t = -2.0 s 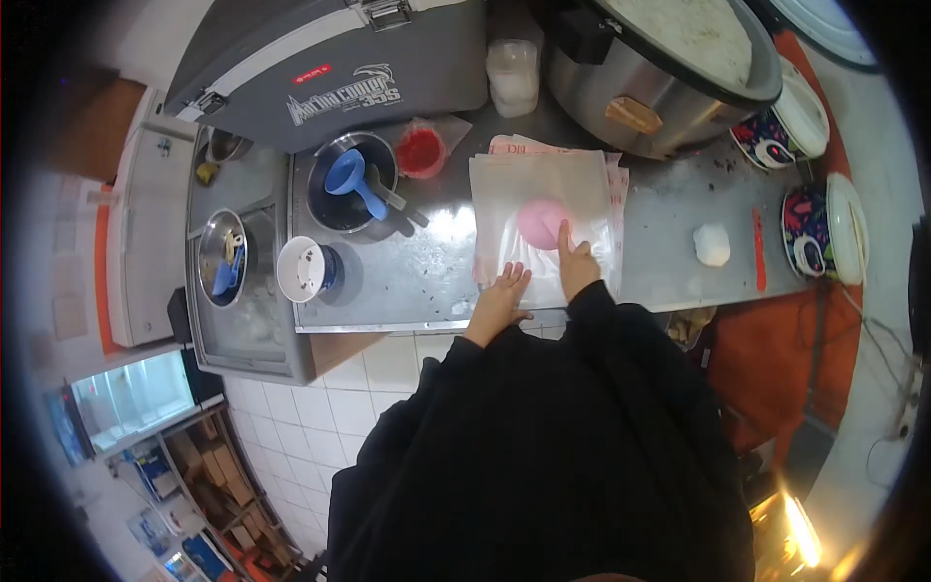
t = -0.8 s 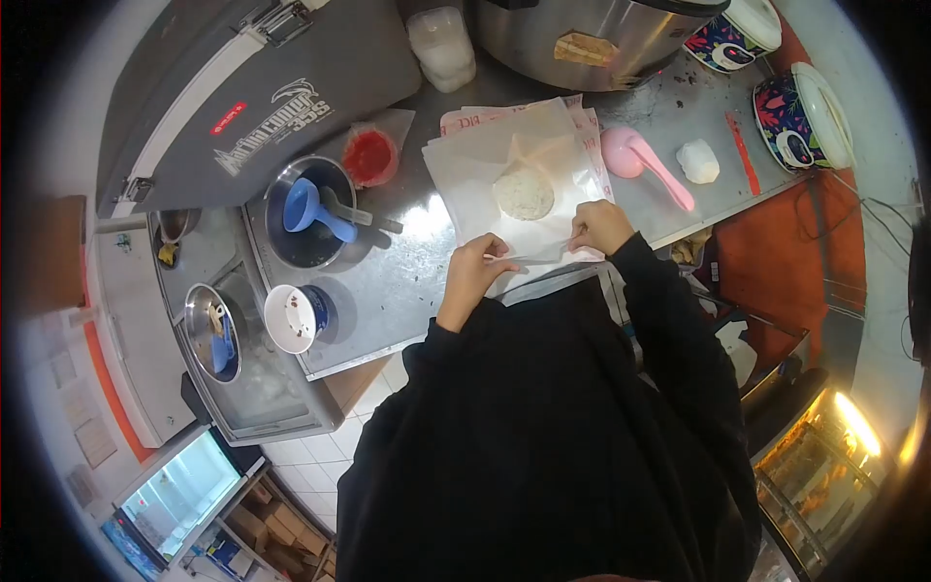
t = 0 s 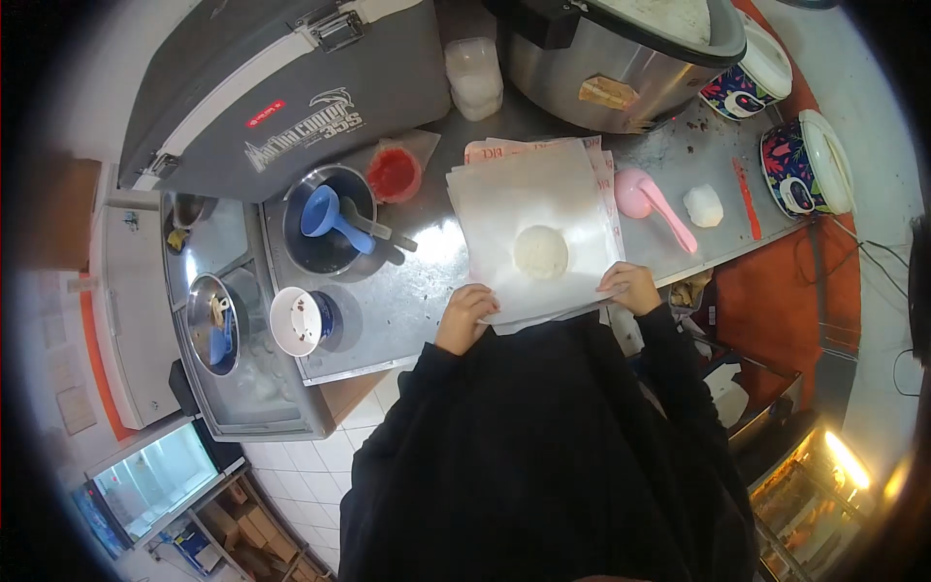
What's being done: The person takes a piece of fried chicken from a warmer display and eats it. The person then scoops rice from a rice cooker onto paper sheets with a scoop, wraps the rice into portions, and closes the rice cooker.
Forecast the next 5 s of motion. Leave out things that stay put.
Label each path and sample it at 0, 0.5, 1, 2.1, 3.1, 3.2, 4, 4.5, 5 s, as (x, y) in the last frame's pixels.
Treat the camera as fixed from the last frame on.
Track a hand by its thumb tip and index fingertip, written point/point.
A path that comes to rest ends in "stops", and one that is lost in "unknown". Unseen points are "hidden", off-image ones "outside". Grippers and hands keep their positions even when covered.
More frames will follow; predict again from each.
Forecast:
pink plastic rice scoop: (646, 198) (646, 198) (646, 198) (646, 198) (646, 198) (646, 198) (646, 198) (645, 205) (689, 184)
white paper wrapper with rice portion: (541, 252) (541, 260) (540, 262) (549, 254) (556, 241) (567, 250) (681, 245) (746, 215) (733, 202)
left hand: (482, 311)/(492, 303) (532, 287)/(543, 264) (548, 270)/(547, 244) (514, 251)/(512, 246) (538, 240)/(528, 240) (555, 232)/(548, 226) (685, 235)/(665, 201) (699, 245)/(688, 226) (715, 210)/(709, 217)
right hand: (602, 291)/(602, 290) (576, 242)/(584, 229) (551, 236)/(542, 220) (578, 254)/(584, 245) (566, 251)/(556, 234) (553, 269)/(537, 245) (701, 269)/(706, 256) (745, 205)/(751, 208) (720, 221)/(698, 206)

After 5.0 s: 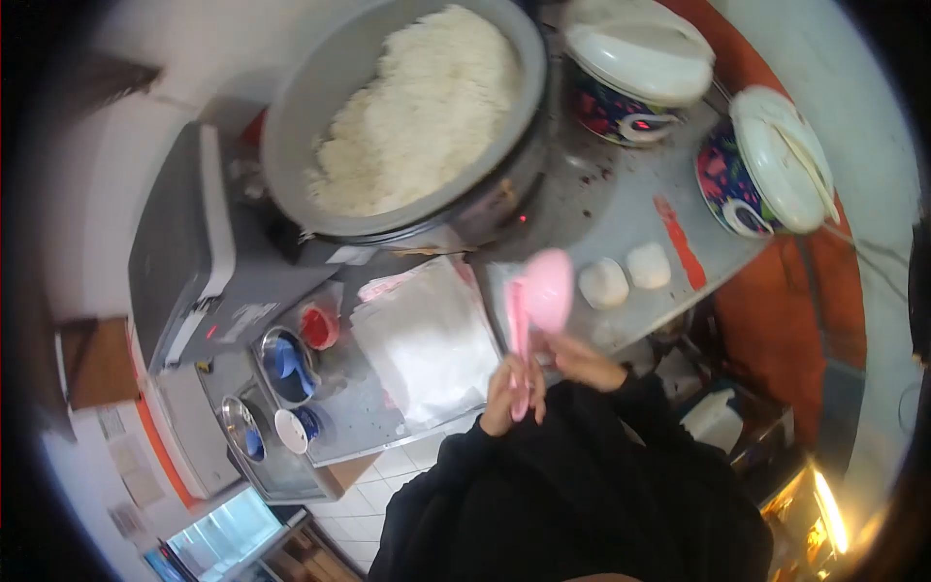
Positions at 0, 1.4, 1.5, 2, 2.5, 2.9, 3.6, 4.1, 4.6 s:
pink plastic rice scoop: (535, 303) (388, 159) (381, 177) (357, 117) (366, 176) (374, 178) (443, 324) (416, 351) (434, 351)
left hand: (516, 367)/(516, 371) (316, 243)/(308, 242) (309, 239)/(301, 237) (303, 238)/(299, 233) (310, 239)/(303, 237) (311, 239)/(302, 232) (424, 386)/(418, 374) (446, 412)/(429, 387) (421, 419)/(420, 411)
right hand: (553, 356)/(539, 333) (407, 151)/(401, 132) (403, 164)/(400, 146) (372, 85)/(360, 74) (389, 146)/(379, 135) (403, 168)/(397, 152) (484, 379)/(482, 386) (450, 362)/(421, 346) (455, 375)/(442, 368)

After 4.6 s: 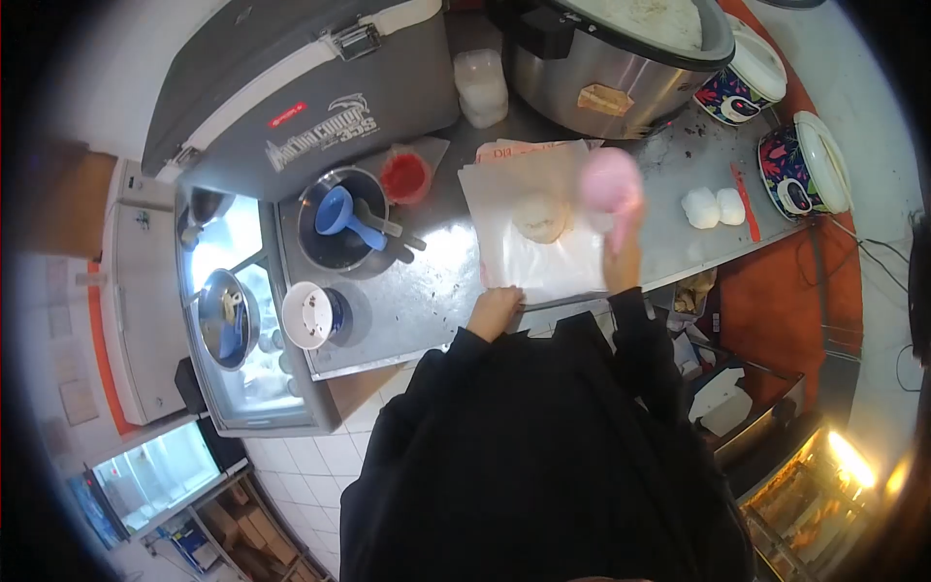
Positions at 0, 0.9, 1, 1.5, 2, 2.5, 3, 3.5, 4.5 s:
pink plastic rice scoop: (614, 189) (653, 194) stops
white paper wrapper with rice portion: (540, 221) (539, 218) (539, 219) (541, 218) (545, 244) (532, 242) (541, 260) (548, 265) (544, 246)
left hand: (517, 305)/(518, 296) (532, 281)/(518, 272) (541, 284)/(526, 275) (505, 270)/(508, 264) (488, 241)/(485, 236) (549, 283)/(556, 248) (537, 251)/(539, 229) (544, 267)/(543, 260) (518, 260)/(523, 243)
right hand: (613, 229)/(635, 198) (584, 265)/(591, 256) (582, 267)/(590, 257) (607, 250)/(612, 246) (594, 239)/(601, 242) (544, 205)/(544, 180) (557, 263)/(554, 261) (558, 268)/(558, 263) (581, 256)/(574, 243)

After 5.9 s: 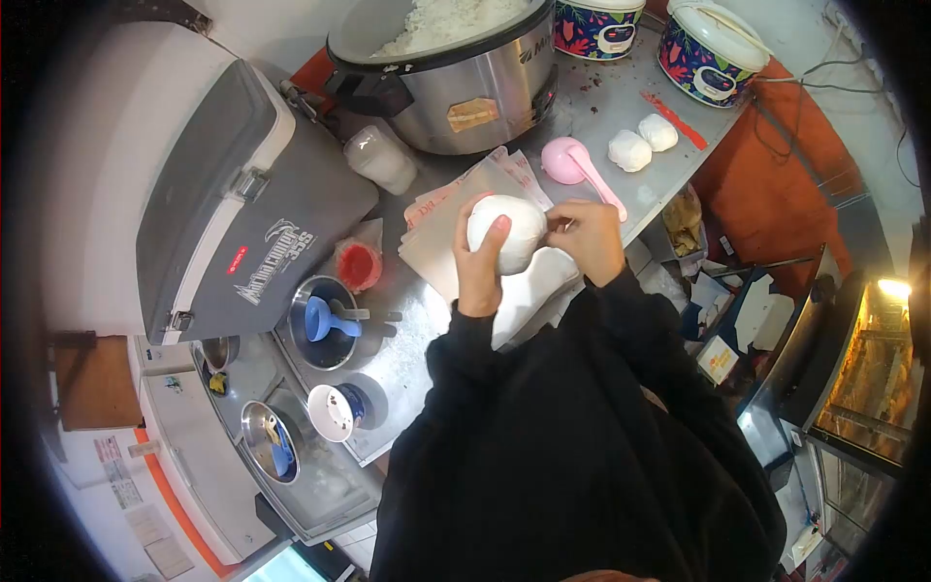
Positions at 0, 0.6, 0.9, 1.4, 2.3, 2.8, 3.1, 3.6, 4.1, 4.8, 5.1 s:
pink plastic rice scoop: (575, 166) (575, 166) (576, 168) (621, 99) (407, 60) (433, 79) (444, 67) (392, 52) (439, 71) (434, 33) (512, 1)
white paper wrapper with rice portion: (506, 231) (659, 192) (653, 163) stops
left hand: (504, 221)/(491, 198) (628, 205)/(599, 183) (620, 192)/(592, 163) (598, 149)/(576, 142) (361, 75)/(345, 76) (360, 78)/(351, 72) (360, 79)/(354, 74) (359, 82)/(359, 75) (363, 83)/(364, 74) (363, 84)/(363, 76) (431, 174)/(431, 162)
right hand: (549, 238)/(547, 221) (650, 182)/(660, 173) (647, 167)/(665, 153) (594, 107)/(589, 119) (423, 34)/(413, 29) (468, 41)/(456, 42) (473, 39)/(479, 41) (416, 17)/(404, 13) (467, 31)/(455, 32) (474, 8)/(468, 13) outside/(548, 3)

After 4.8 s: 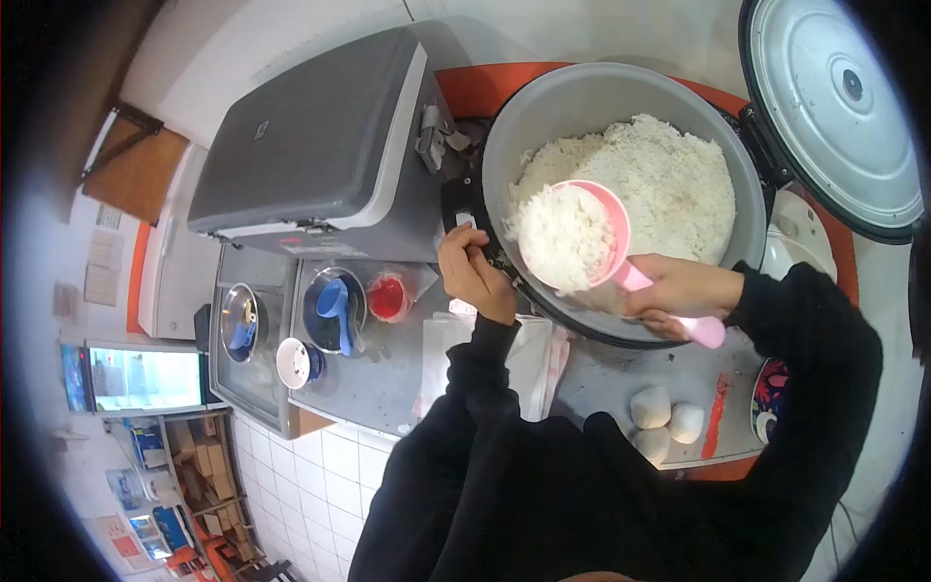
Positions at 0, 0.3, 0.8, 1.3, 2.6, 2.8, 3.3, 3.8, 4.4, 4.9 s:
pink plastic rice scoop: (591, 244) (663, 344) (540, 442) (523, 442) (467, 407) (466, 411) (464, 417) (458, 418) (498, 407) (471, 383)
white paper wrapper with rice portion: (444, 356) (444, 356) (444, 356) (462, 403) (393, 408) stops
left hand: (472, 247)/(479, 237) (454, 377)/(462, 369) (471, 424)/(465, 396) (459, 420)/(457, 410) (425, 411)/(421, 402) (423, 415)/(420, 407) (424, 423)/(421, 416) (411, 419)/(408, 412) (403, 422)/(412, 411) (442, 438)/(453, 426)
right hand: (627, 312)/(622, 301) (661, 425)/(659, 417) (540, 481)/(544, 478) (509, 469)/(515, 475) (455, 429)/(454, 419) (453, 433)/(451, 421) (448, 439)/(448, 427) (443, 442)/(441, 430) (489, 431)/(501, 414) (478, 416)/(486, 390)

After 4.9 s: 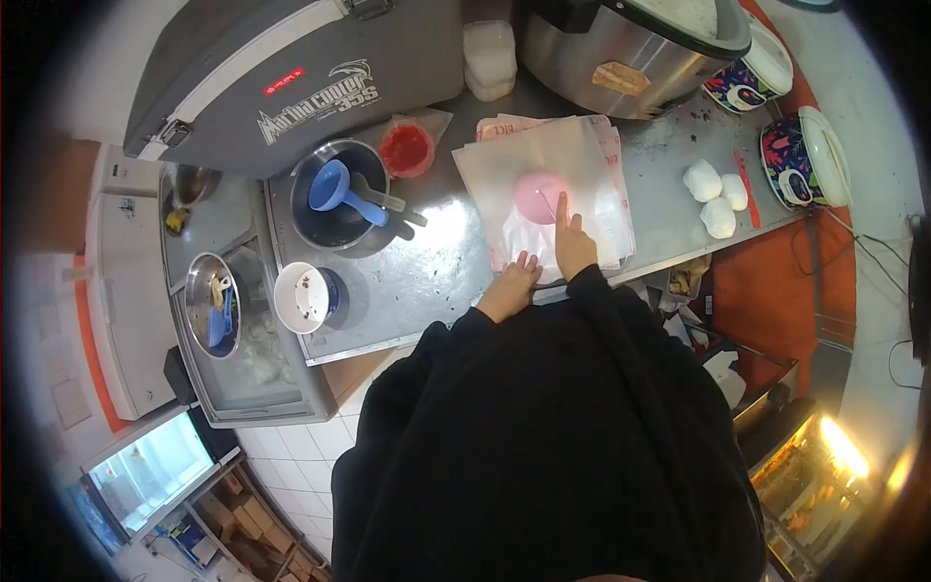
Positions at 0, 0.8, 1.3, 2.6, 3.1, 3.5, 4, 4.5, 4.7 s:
pink plastic rice scoop: (543, 199) (655, 175) stops
white paper wrapper with rice portion: (541, 223) (546, 201) (549, 205) (551, 233) (550, 237) (547, 232) stops
left hand: (531, 289)/(537, 268) (542, 259)/(532, 253) (499, 267)/(503, 259) (534, 235)/(534, 219) (528, 237)/(535, 230) (514, 222)/(513, 200) (521, 244)/(521, 231) (521, 221)/(522, 219) (522, 222)/(506, 202)
right hand: (565, 236)/(566, 196) (591, 238)/(594, 222) (611, 247)/(612, 243) (562, 241)/(557, 233) (562, 245)/(561, 242) (579, 231)/(586, 206) (583, 234)/(581, 225) (587, 241)/(580, 233) (579, 213)/(575, 213)

